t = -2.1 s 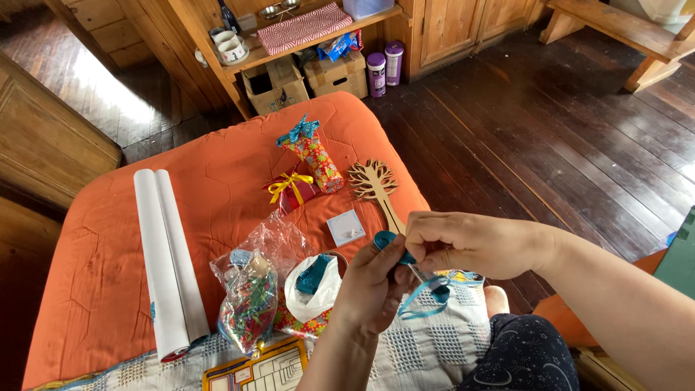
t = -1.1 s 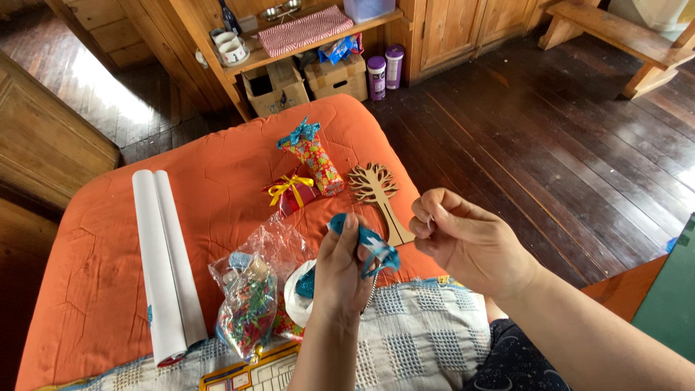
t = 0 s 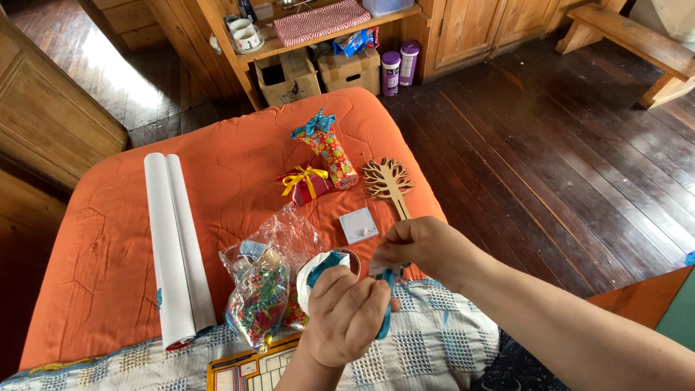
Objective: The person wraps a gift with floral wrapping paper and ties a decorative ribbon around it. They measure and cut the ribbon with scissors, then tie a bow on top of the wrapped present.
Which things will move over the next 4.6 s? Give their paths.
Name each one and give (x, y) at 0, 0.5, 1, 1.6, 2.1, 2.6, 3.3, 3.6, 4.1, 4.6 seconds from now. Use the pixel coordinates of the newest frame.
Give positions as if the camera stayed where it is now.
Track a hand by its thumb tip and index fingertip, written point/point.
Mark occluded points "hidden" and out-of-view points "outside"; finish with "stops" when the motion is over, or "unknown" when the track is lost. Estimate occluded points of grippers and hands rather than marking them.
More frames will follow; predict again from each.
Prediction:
blue ribbon bundle: (384, 293) (301, 258) (359, 241) outside outside outside outside stops
left hand: (396, 288)/(385, 284) (282, 255)/(283, 251) (342, 236)/(341, 230) (666, 268)/(654, 286) outside outside outside outside outside outside
right hand: (380, 252)/(379, 256) (357, 277)/(340, 265) (400, 258)/(387, 217) outside outside outside outside outside outside outside

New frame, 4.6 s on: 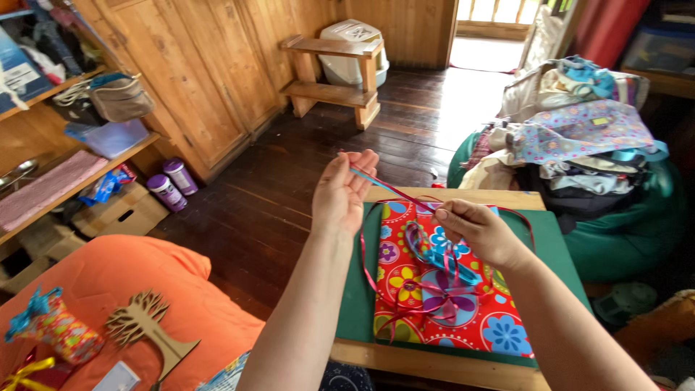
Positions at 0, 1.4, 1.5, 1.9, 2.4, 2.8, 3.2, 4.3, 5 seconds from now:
red ribbon paired with blue strand: (396, 190) (343, 205) (328, 208) (315, 221) (392, 213) (407, 214) (407, 218) (377, 217) (385, 197)
left hand: (341, 156)/(353, 158) (155, 225)/(163, 226) (124, 237)/(134, 238) (85, 271)/(96, 270) (201, 195)/(211, 200) (234, 179)/(243, 187) (232, 185)/(239, 195) (378, 214)/(384, 227) (271, 191)/(267, 206)
right hand: (440, 212)/(438, 225) (512, 166)/(519, 187) (495, 166)/(505, 185) (502, 166)/(510, 182) (579, 204)/(581, 219) (586, 220)/(586, 233) (580, 218)/(579, 229) (384, 225)/(381, 227) (509, 195)/(515, 211)

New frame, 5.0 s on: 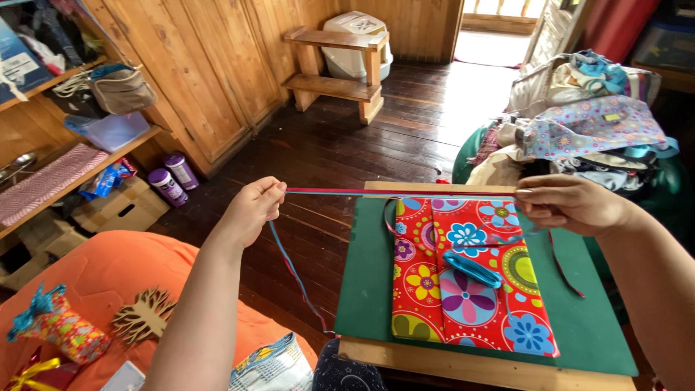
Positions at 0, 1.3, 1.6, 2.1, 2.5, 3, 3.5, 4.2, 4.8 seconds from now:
red ribbon paired with blue strand: (400, 192) (362, 218) (339, 231) (315, 240) (314, 240) (343, 224) (311, 249) (320, 333) (351, 269)
left hand: (281, 184)/(277, 200) (170, 210)/(167, 220) (129, 235)/(128, 241) (111, 252)/(105, 264) (114, 269)/(106, 277) (335, 222)/(337, 214) (323, 250)/(333, 259) (354, 263)/(363, 273) (348, 282)/(356, 290)
right hand: (528, 190)/(534, 207) (560, 218)/(562, 231) (552, 221)/(551, 229) (529, 222)/(519, 226) (520, 207)/(516, 211) (349, 236)/(348, 230) (295, 246)/(287, 228) outside outside

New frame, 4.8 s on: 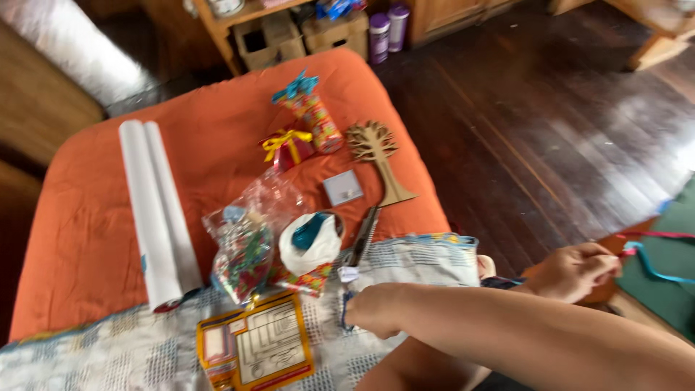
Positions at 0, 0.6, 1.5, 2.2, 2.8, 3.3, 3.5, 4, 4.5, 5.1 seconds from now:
red ribbon paired with blue strand: (630, 251) outside outside outside outside outside outside outside outside outside
blue-handled scissors: (347, 310) outside outside outside outside outside outside outside outside hidden
left hand: (613, 260)/(616, 274) outside outside outside outside outside outside outside outside outside
right hand: (384, 327)/(362, 324) outside outside outside outside outside outside outside outside outside

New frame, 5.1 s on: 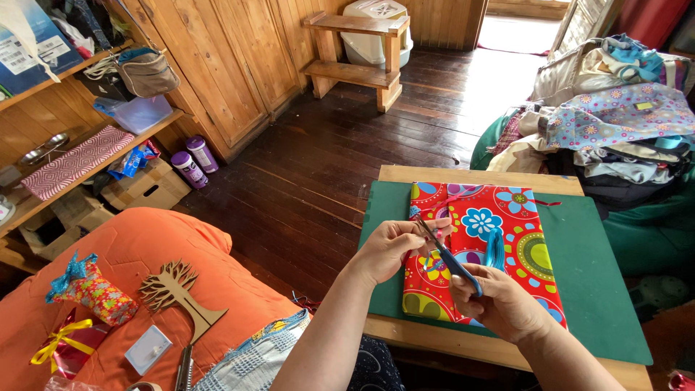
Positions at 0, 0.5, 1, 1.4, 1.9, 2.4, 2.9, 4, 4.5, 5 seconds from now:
blue ribbon bundle: (495, 249) (495, 249) (495, 249) (450, 253) (453, 205) (250, 214) outside hidden hidden hidden
red ribbon paired with blue strand: (428, 234) (408, 243) (399, 235) (404, 220) (370, 239) (265, 299) outside (196, 291) (472, 200) (509, 240)
blue-handled scissors: (447, 256) (559, 240) (565, 221) stops
left hand: (421, 238)/(423, 249) (408, 217)/(404, 223) (407, 243)/(384, 247) (407, 223)/(400, 225) (438, 218)/(436, 212) (204, 231)/(223, 234) outside (13, 322)/(44, 326) (282, 212)/(276, 215) (507, 261)/(502, 207)
right hand: (459, 276)/(470, 286) (559, 261)/(567, 263) (518, 266)/(532, 253) (453, 282)/(446, 271) (452, 221)/(444, 210) (302, 210)/(289, 208) outside (317, 225)/(319, 244) (678, 153)/(682, 172) (524, 244)/(524, 254)

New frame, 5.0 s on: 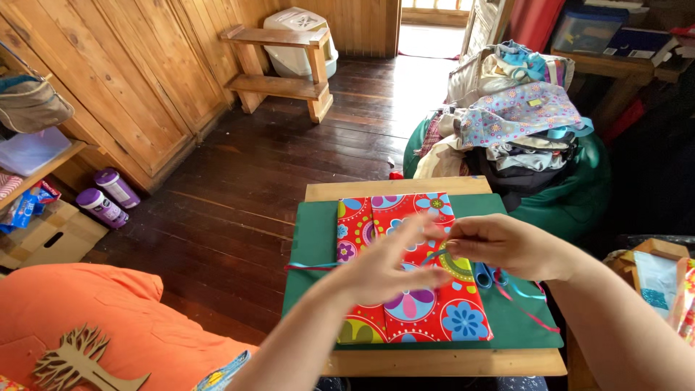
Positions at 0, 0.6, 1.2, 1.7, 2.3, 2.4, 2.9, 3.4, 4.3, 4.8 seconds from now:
red ribbon paired with blue strand: (440, 250) (442, 254) (495, 283) (505, 301) (483, 275) (444, 258) (369, 261) (376, 255) (389, 254) (388, 250)
blue-handled scissors: (485, 275) (472, 265) (632, 259) outside outside outside hidden hidden hidden hidden
left hand: (438, 275)/(429, 219) (425, 249)/(424, 263) (453, 274)/(452, 286) (472, 293)/(470, 309) (459, 272)/(456, 283) (438, 267)/(439, 276) (343, 245)/(347, 259) (341, 256)/(337, 257) stops
right hand: (452, 252)/(454, 261) (472, 261)/(490, 248) (660, 258)/(672, 262) outside (533, 256)/(500, 248) (458, 253)/(440, 255) (405, 260)/(403, 265) (413, 265)/(405, 242) (441, 241)/(432, 250) (439, 254)/(429, 242)

